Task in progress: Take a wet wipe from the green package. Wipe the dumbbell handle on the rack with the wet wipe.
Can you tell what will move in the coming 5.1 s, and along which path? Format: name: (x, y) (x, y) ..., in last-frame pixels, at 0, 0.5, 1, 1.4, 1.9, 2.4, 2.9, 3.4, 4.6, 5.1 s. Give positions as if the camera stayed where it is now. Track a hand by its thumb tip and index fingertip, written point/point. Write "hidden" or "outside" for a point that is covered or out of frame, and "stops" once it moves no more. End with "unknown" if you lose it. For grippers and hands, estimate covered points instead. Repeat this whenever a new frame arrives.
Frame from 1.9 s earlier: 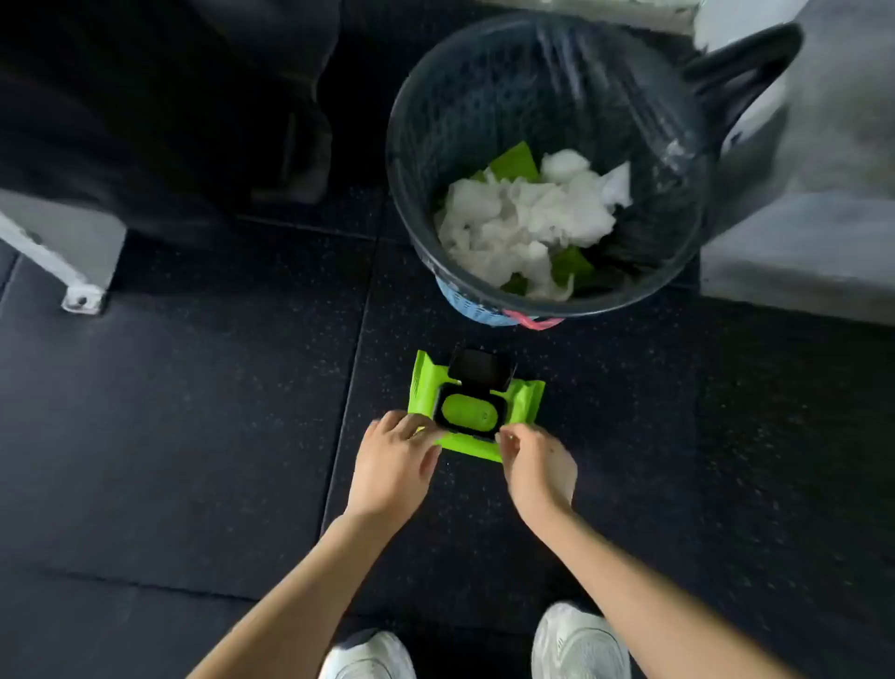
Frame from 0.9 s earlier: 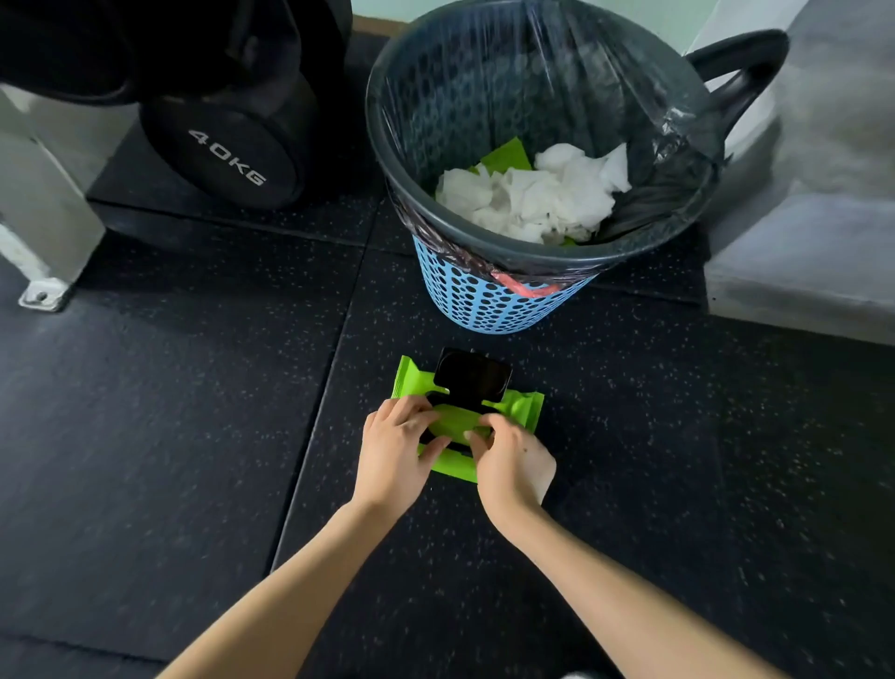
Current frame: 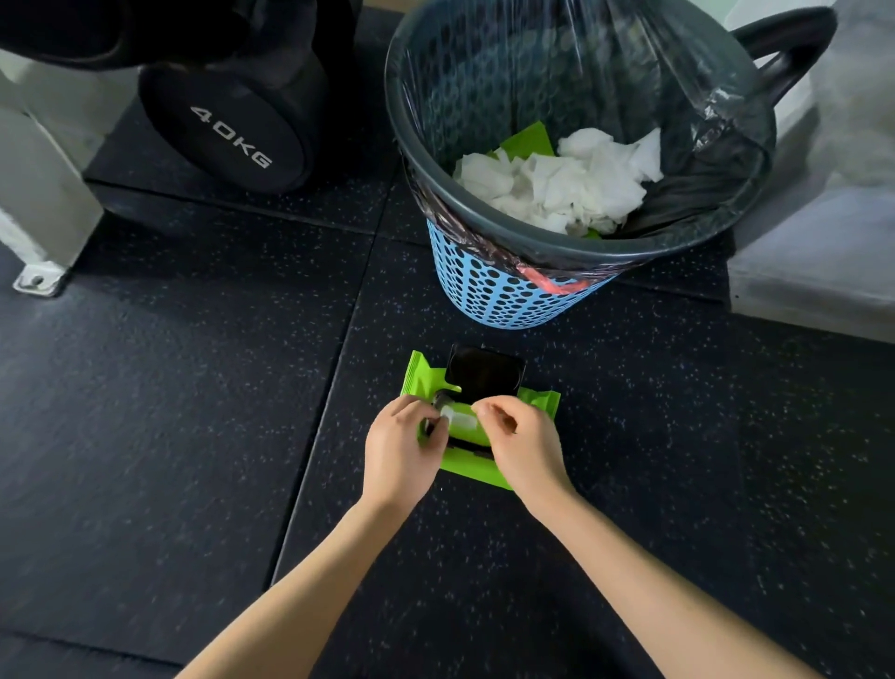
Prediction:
white wet wipe: (459, 419) (459, 419) (452, 417) (451, 416) (452, 415) (462, 413) (458, 414) (486, 414) (509, 346) hidden
left hand: (441, 421)/(439, 427) (439, 420)/(438, 424) (438, 416)/(436, 419) (438, 416)/(438, 418) (437, 414)/(436, 417) (437, 412)/(435, 414) (440, 412)/(439, 417) (437, 412)/(435, 414) (473, 357)/(476, 329) unknown
right hand: (479, 406)/(469, 412) (495, 447)/(484, 454) (465, 420)/(469, 425) (464, 428)/(469, 423) (470, 407)/(468, 417) (479, 398)/(479, 407) (473, 413)/(484, 420) (515, 392)/(500, 388) (514, 293)/(497, 318) unknown

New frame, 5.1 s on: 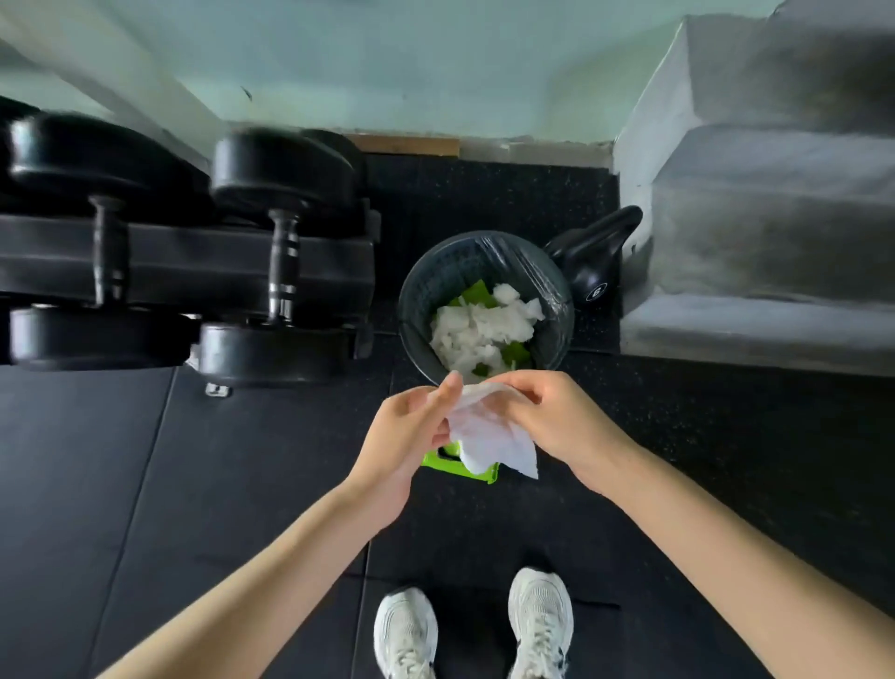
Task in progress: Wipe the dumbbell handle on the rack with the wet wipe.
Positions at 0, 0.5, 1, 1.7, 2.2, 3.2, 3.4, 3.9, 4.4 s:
white wet wipe: (489, 431) (350, 83) hidden hidden outside outside outside outside outside
left hand: (465, 375)/(480, 405) (221, 141)/(203, 119) unknown
right hand: (484, 395)/(467, 392) outside unknown

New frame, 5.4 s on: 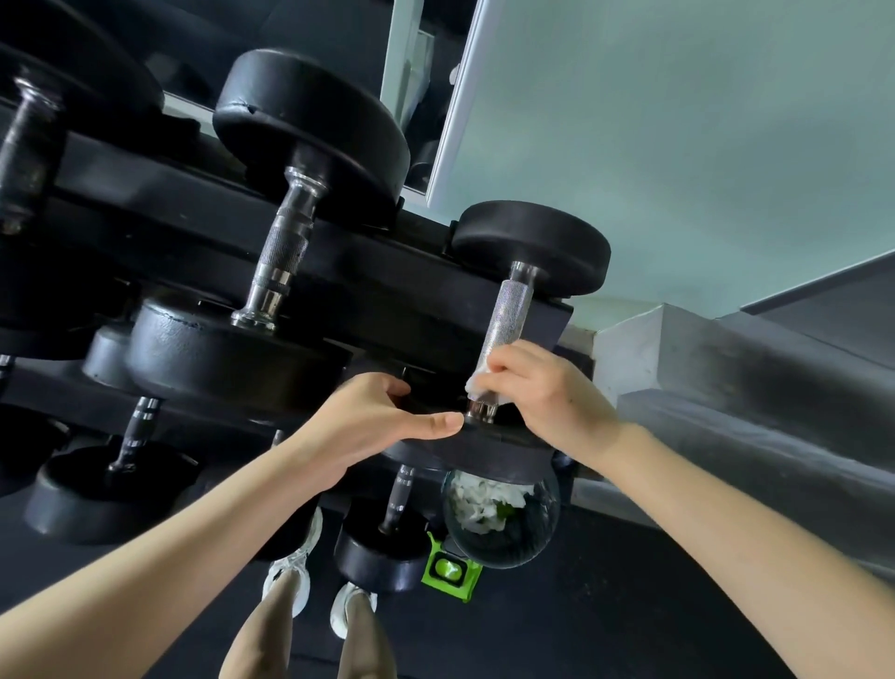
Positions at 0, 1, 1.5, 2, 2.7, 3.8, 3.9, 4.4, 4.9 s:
white wet wipe: (478, 385) (511, 288) (477, 387) (490, 409) (534, 324) (517, 326) (515, 304) (512, 294) (492, 386)
left hand: (466, 412)/(415, 376) (465, 412)/(417, 376) (465, 410)/(413, 374) (462, 411)/(409, 374) (483, 323)/(457, 302) (519, 246)/(523, 197) (516, 245)/(523, 196) (506, 242)/(516, 194) (516, 243)/(526, 194)
right hand: (500, 385)/(479, 386) (522, 296)/(515, 283) (498, 375)/(488, 393) (500, 405)/(502, 420) (539, 312)/(532, 298) (536, 309)/(519, 302) (537, 289)/(516, 286) (518, 300)/(505, 310) (506, 373)/(494, 372)

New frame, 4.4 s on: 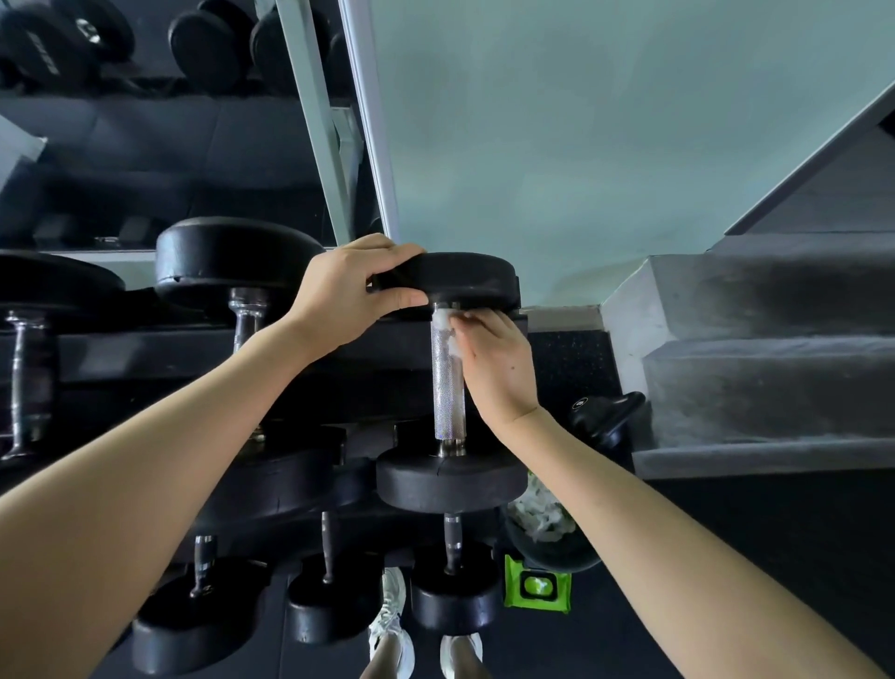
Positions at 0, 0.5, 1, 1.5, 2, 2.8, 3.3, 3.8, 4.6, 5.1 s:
white wet wipe: (453, 333) (468, 418) (466, 369) (471, 361) (476, 399) (465, 324) (444, 341) (446, 371) (438, 421) (439, 386)
left hand: (424, 295)/(421, 250) (432, 293)/(428, 247) (423, 311)/(417, 258) (431, 310)/(420, 269) (465, 289)/(460, 251) (454, 281)/(459, 248) (443, 282)/(451, 248) (446, 280)/(453, 245) stops
right hand: (458, 337)/(454, 348) (476, 402)/(466, 405) (464, 361)/(477, 360) (447, 363)/(464, 371) (435, 373)/(459, 370) (479, 315)/(466, 328) (463, 357)/(442, 343) (490, 382)/(450, 377) (490, 419)/(459, 443) (472, 381)/(455, 396)

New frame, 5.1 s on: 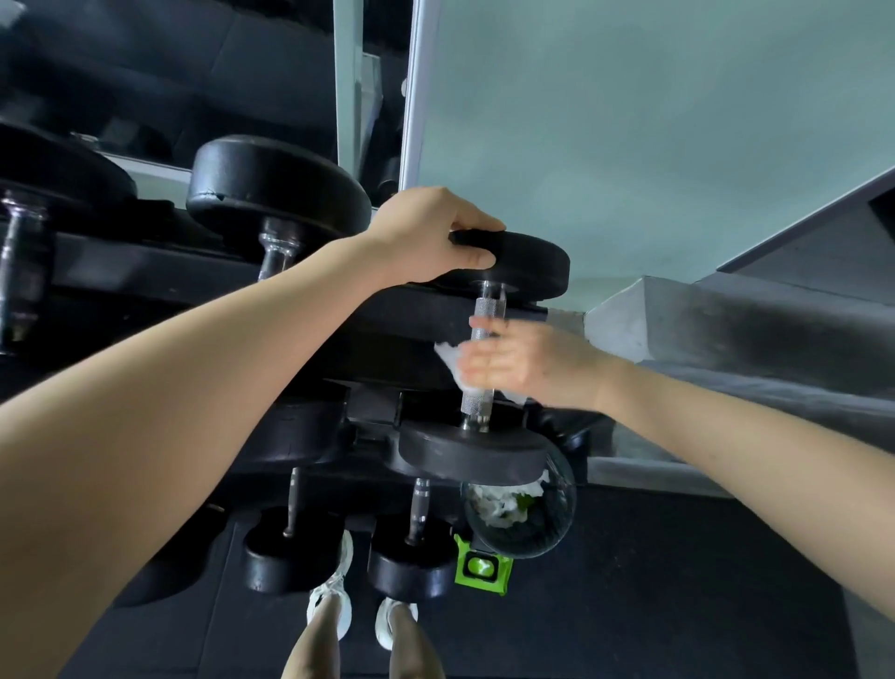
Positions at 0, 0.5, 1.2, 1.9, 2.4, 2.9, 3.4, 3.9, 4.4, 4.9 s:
white wet wipe: (457, 361) (498, 336) (494, 355) (506, 364) (487, 379) (478, 310) (475, 302) (475, 319) (465, 363) (473, 386)
left hand: (491, 253)/(501, 219) (492, 254)/(501, 221) (494, 249)/(504, 214) (451, 282)/(455, 249) (487, 376)/(486, 362) (420, 245)/(428, 219) (397, 272)/(468, 237) (397, 277)/(469, 231) stops
right hand: (493, 362)/(471, 374) (507, 304)/(517, 308) (520, 366)/(485, 333) (519, 366)/(515, 300) (484, 370)/(482, 349) (481, 324)/(483, 311) (495, 339)/(483, 313) (518, 369)/(492, 341) (507, 369)/(471, 363) (484, 373)/(465, 380)

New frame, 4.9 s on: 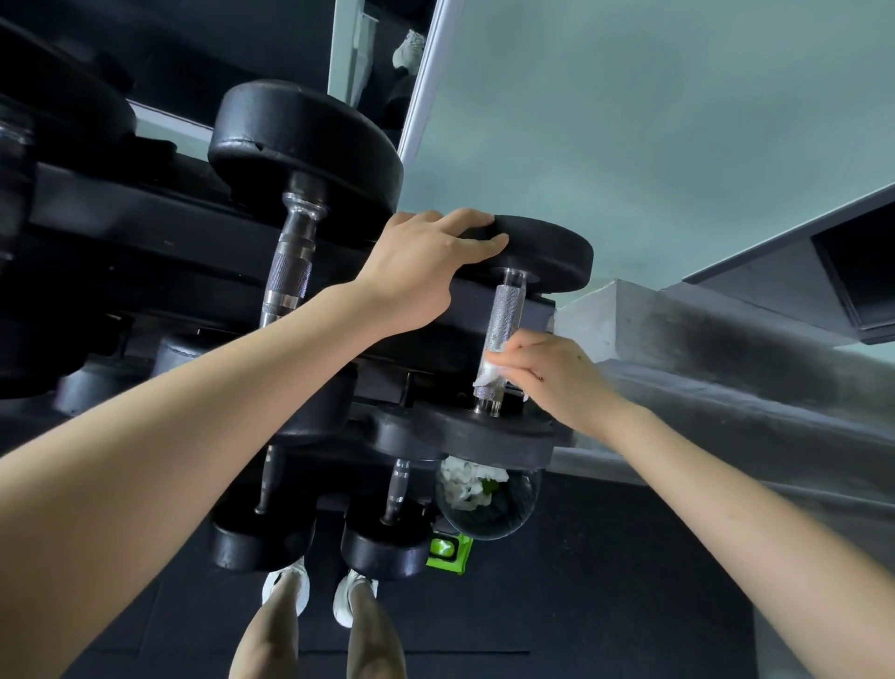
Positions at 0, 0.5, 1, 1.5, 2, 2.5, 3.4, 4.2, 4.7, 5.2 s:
white wet wipe: (489, 372) (489, 382) (510, 359) (516, 356) (538, 339) (502, 289) (480, 394) (405, 317) (304, 296) (291, 260)
left hand: (424, 258)/(505, 217) (442, 259)/(500, 236) (487, 268)/(511, 208) (500, 264)/(529, 209) (515, 263)/(546, 210) (507, 266)/(546, 219) (508, 254)/(543, 210) (218, 210)/(252, 185) (120, 146)/(155, 128) (263, 134)/(298, 87)
right hand: (502, 360)/(481, 366) (501, 371)/(482, 383) (481, 355)/(502, 352) (489, 370)/(514, 362) (543, 345)/(530, 326) (512, 313)/(495, 321) (515, 390)/(472, 397) (411, 299)/(391, 277) (316, 287)/(310, 270) (307, 292)/(297, 240)

